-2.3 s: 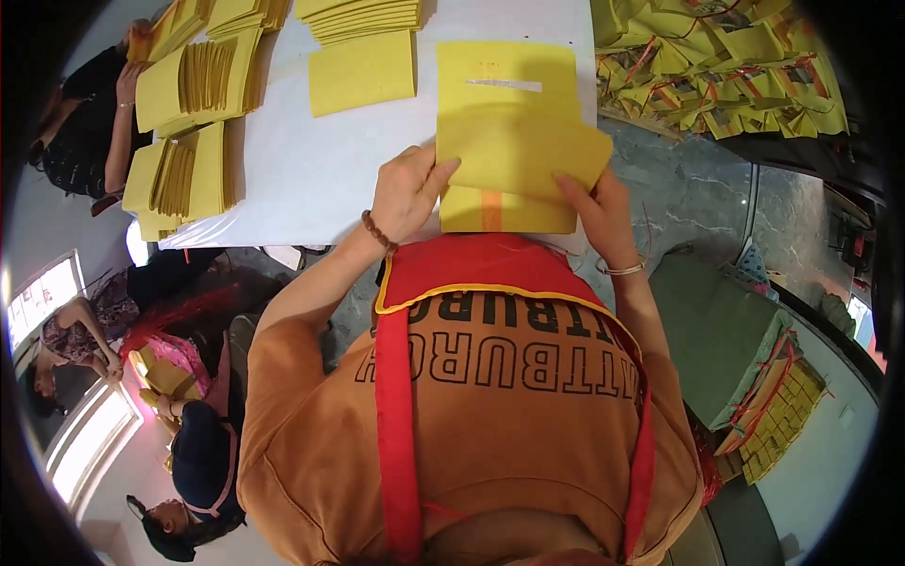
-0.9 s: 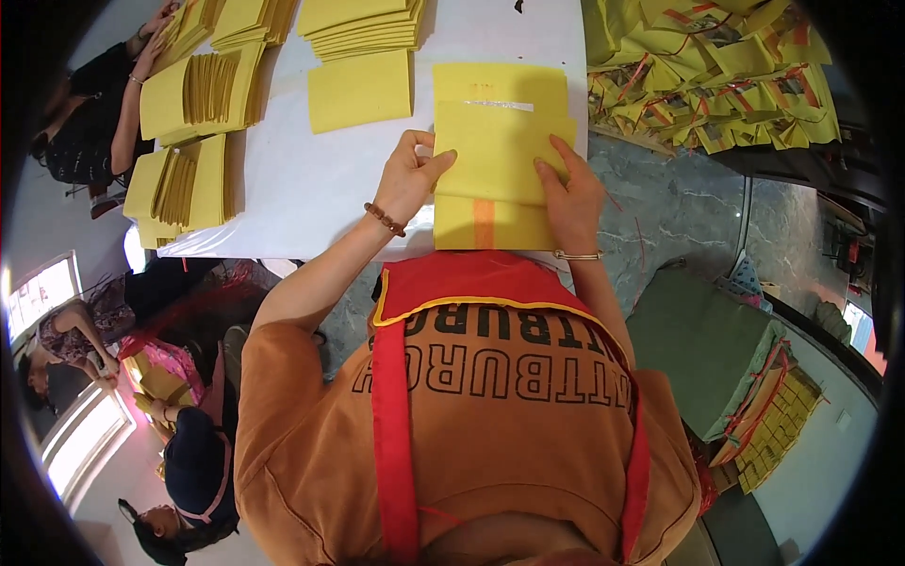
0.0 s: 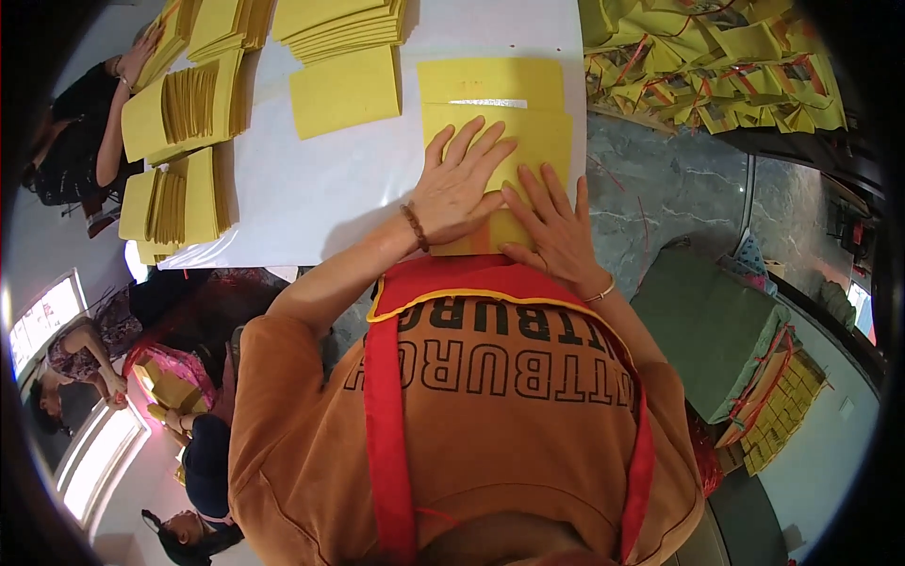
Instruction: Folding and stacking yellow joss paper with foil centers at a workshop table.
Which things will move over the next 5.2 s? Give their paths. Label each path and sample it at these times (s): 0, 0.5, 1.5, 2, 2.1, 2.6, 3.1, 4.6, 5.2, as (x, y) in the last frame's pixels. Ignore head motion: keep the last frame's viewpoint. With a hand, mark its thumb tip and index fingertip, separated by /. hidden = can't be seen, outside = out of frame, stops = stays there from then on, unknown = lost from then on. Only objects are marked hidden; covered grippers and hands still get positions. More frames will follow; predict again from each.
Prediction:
yellow joss paper bundle with foil center: (496, 158) (496, 157) (345, 90) (351, 92) (352, 91) (347, 85) stops
yellow joss paper bundle with foil center: hidden hidden (495, 146) (495, 146) (495, 146) (495, 146) (492, 150) (493, 142) (494, 191)
left hand: (502, 191)/(509, 144) (503, 202)/(518, 164) (352, 117)/(358, 84) (376, 122)/(363, 90) (376, 121)/(363, 89) (372, 114)/(362, 86) (461, 245)/(479, 212) (454, 193)/(462, 188) (427, 227)/(453, 212)
right hand: (503, 245)/(506, 190) (519, 226)/(516, 181) (556, 183)/(550, 172) (547, 182)/(545, 171) (546, 184)/(543, 172) (531, 193)/(528, 180) (531, 186)/(527, 176) (543, 192)/(533, 171) (556, 235)/(544, 224)

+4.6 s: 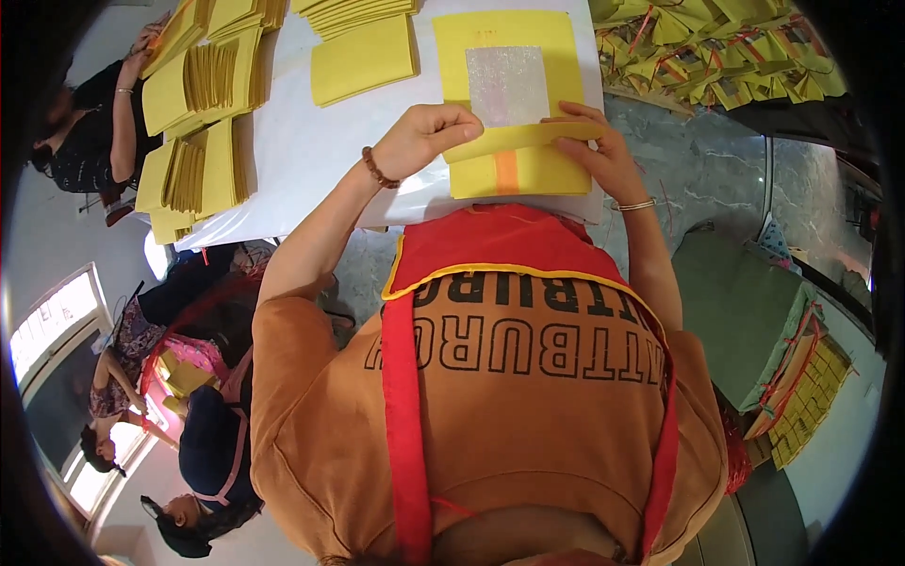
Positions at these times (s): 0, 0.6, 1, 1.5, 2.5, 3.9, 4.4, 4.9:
yellow joss paper bundle with foil center: (509, 92) (513, 138) (518, 126) (516, 114) (515, 112) (512, 107) (350, 59) (356, 61)
left hand: (474, 138)/(481, 136) (447, 178)/(473, 159) (453, 152)/(457, 150) (464, 117)/(462, 138) (534, 151)/(543, 113) (516, 136)/(533, 106) (364, 85)/(372, 51) (389, 92)/(381, 62)
right hand: (563, 140)/(552, 123) (579, 183)/(567, 171) (569, 146)/(569, 120) (564, 131)/(573, 101) (566, 133)/(579, 100) (602, 84)/(587, 62) (600, 103)/(588, 89) (581, 120)/(575, 107)

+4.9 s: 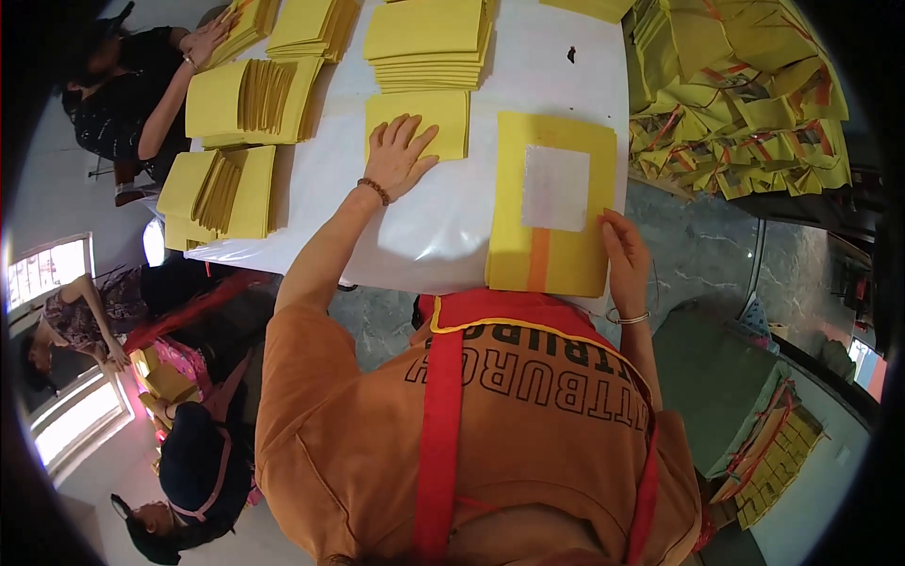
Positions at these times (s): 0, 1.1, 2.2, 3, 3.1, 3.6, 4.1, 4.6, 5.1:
yellow joss paper bundle with foil center: (553, 198) (553, 198) (558, 196) (558, 191) (558, 190) (558, 213) (557, 229) (556, 221) (559, 220)
left hand: (435, 159)/(433, 127) (428, 155)/(444, 124) (509, 243)/(502, 240) (508, 230)/(504, 232) (507, 236)/(507, 228) (496, 238)/(514, 221) (500, 239)/(501, 230) (514, 213)/(498, 229) (542, 233)/(541, 206)
right hand: (608, 228)/(604, 213) (580, 250)/(578, 234) (628, 238)/(585, 235) (588, 247)/(589, 223) (589, 242)/(591, 224) (604, 256)/(596, 239) (592, 264)/(596, 244) (591, 250)/(599, 219) (591, 247)/(598, 217)

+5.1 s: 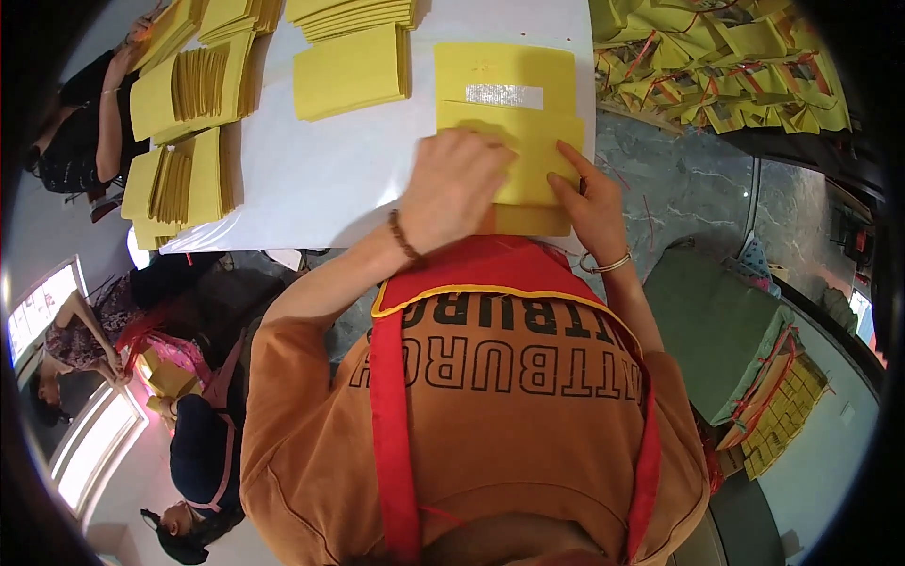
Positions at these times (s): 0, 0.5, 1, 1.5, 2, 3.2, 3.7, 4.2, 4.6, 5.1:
yellow joss paper bundle with foil center: (511, 153) (508, 153) (508, 154) (509, 157) (509, 151) (355, 75) (357, 75) (358, 72) (349, 67) (344, 70)
left hand: (491, 169)/(486, 139) (518, 197)/(530, 160) (494, 179)/(500, 139) (508, 206)/(516, 145) (505, 175)/(525, 142) (369, 105)/(369, 72) (372, 101)/(384, 76) (373, 99)/(404, 78) (381, 96)/(409, 71) (457, 221)/(469, 202)
right hand: (555, 180)/(561, 146) (532, 185)/(542, 143) (509, 192)/(513, 145) (534, 190)/(537, 144) (613, 140)/(595, 110) (568, 163)/(566, 145) (562, 164)/(562, 141) (541, 194)/(536, 171) (536, 189)/(532, 170) (553, 180)/(536, 171)

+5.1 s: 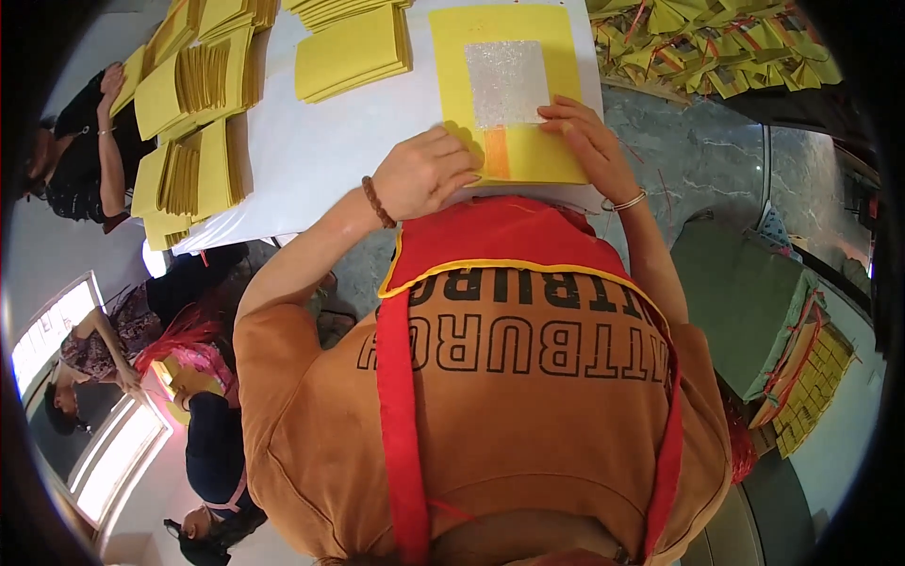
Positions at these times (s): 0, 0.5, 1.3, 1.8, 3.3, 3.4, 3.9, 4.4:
left hand: (469, 179)/(479, 159) (467, 158)/(465, 156) (462, 148)/(461, 154) (462, 140)/(465, 129) (449, 107)/(437, 130) (449, 108)/(435, 131) (451, 103)/(438, 112) (520, 127)/(525, 93)
right hand: (563, 132)/(545, 126) (588, 121)/(549, 126) (587, 153)/(549, 118) (560, 133)/(553, 111) (562, 115)/(563, 85) (562, 115)/(562, 84) (557, 111)/(560, 83) (556, 110)/(557, 84)

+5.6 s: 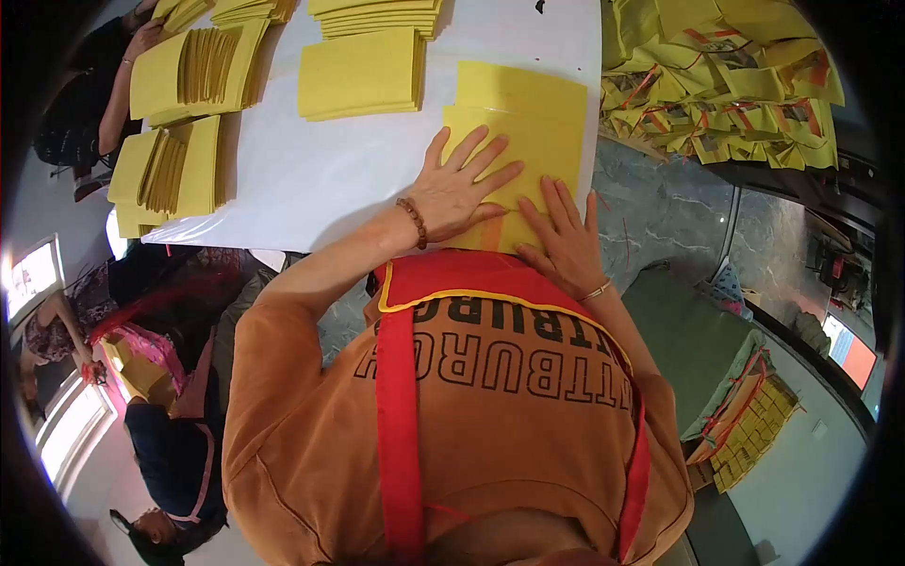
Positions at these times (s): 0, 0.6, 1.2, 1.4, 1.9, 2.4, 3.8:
yellow joss paper bundle with foil center: (511, 161) (461, 107) (358, 75) stops
left hand: (500, 211)/(515, 161) (428, 128)/(462, 95) (356, 97)/(373, 70) (380, 114)/(377, 78) (374, 117)/(374, 73) (454, 211)/(465, 174) (464, 213)/(459, 209)
right hand: (521, 244)/(524, 199) (598, 201)/(586, 173) (554, 205)/(544, 191) (553, 203)/(543, 189) (547, 211)/(545, 191) (540, 212)/(541, 193) (575, 206)/(547, 192)

